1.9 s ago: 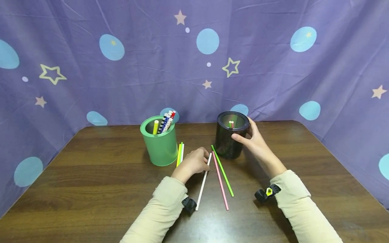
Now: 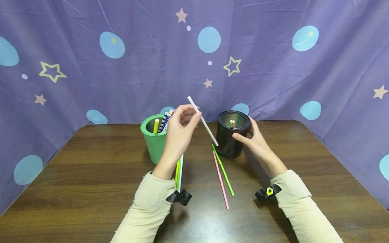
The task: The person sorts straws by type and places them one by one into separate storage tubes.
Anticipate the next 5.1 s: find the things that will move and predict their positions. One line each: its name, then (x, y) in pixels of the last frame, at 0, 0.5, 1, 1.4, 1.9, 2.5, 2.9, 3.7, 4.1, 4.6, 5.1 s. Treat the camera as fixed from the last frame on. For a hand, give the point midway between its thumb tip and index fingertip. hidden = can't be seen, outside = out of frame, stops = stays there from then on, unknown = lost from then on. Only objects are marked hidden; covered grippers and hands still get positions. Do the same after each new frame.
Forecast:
white straw: (203, 122) (202, 110) (213, 118) (220, 122) (237, 122) stops
pink straw: (221, 180) (221, 180) (221, 180) (221, 180) (221, 180) (221, 180) (221, 180) (219, 180) (205, 176) (207, 172) (208, 158)
left hand: (194, 111) (191, 108) (204, 116) (210, 118) (213, 122) (217, 142) (215, 153) (209, 161) (206, 160) (207, 153) (206, 137)

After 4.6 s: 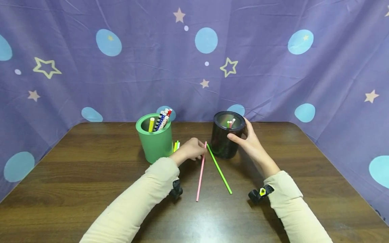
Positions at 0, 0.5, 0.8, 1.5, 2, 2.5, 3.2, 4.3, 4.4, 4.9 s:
pink straw: (202, 171) (203, 158) (207, 145) (192, 100) (203, 105) (211, 115) (218, 119) stops
green straw: (219, 169) (219, 169) (219, 169) (219, 169) (219, 169) (219, 169) (219, 169) (219, 169) (219, 169) (210, 170)
left hand: (202, 153) (202, 137) (199, 124) (173, 87) (187, 97) (200, 107) (207, 119) (206, 151) (206, 152) (201, 153)

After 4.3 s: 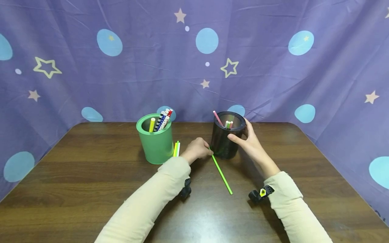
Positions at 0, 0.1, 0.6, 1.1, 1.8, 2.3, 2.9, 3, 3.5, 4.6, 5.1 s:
green straw: (219, 169) (219, 169) (211, 170) (201, 170) (197, 168) (199, 160) (200, 141) (200, 134) (200, 108) (211, 114) (213, 118)
left hand: (206, 152) (207, 152) (201, 153) (202, 153) (201, 150) (199, 137) (196, 120) (195, 113) (188, 93) (200, 107) (204, 112)

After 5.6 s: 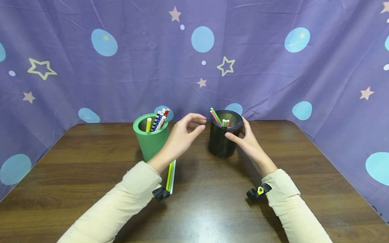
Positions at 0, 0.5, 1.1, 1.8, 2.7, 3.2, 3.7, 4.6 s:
white straw: (173, 173) (173, 173) (175, 169) (173, 169) (174, 168) (175, 167) (173, 167) (181, 170)
left hand: (201, 123) (184, 147) (174, 161) (172, 162) (174, 162) (177, 162) (175, 160) (181, 163)

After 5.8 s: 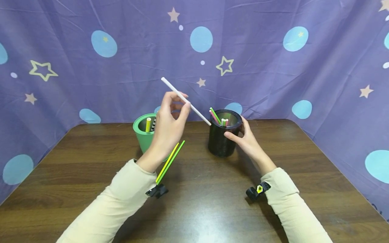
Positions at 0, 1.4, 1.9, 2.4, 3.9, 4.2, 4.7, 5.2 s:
white straw: (186, 101) (216, 121) (233, 121) stops
green straw: (170, 163) (170, 163) (170, 163) (170, 163) (173, 164) (176, 164) (182, 164) (180, 157)
left hand: (183, 101) (207, 115) (198, 123) (180, 147) (167, 168) (169, 169) (170, 169) (169, 164)

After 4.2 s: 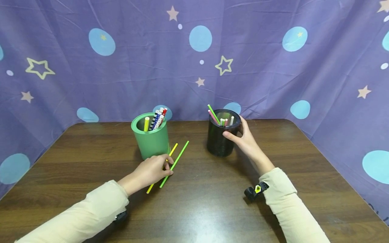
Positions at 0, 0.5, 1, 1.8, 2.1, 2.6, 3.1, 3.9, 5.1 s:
green straw: (174, 164) (180, 164) (179, 157) (183, 127) (187, 113) (198, 92) (205, 94) (209, 107) hidden
left hand: (168, 169) (168, 168) (167, 163) (176, 140) (184, 128) (200, 108) (208, 105) (213, 107) (206, 114)

